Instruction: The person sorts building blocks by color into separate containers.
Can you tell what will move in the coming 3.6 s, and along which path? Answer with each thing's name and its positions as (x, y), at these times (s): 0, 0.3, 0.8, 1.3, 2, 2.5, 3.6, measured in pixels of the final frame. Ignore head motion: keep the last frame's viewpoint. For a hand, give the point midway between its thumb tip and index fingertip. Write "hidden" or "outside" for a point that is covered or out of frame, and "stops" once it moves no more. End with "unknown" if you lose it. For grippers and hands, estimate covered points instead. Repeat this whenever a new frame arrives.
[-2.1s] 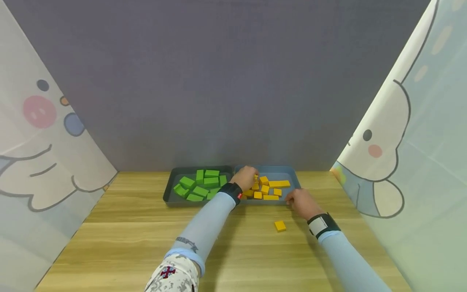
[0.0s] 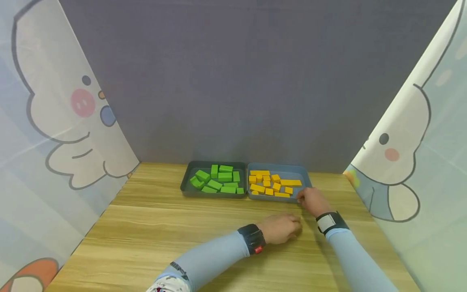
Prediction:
left hand: (300, 239) (297, 239) (290, 234) (282, 224) (288, 177) (294, 186) (296, 187)

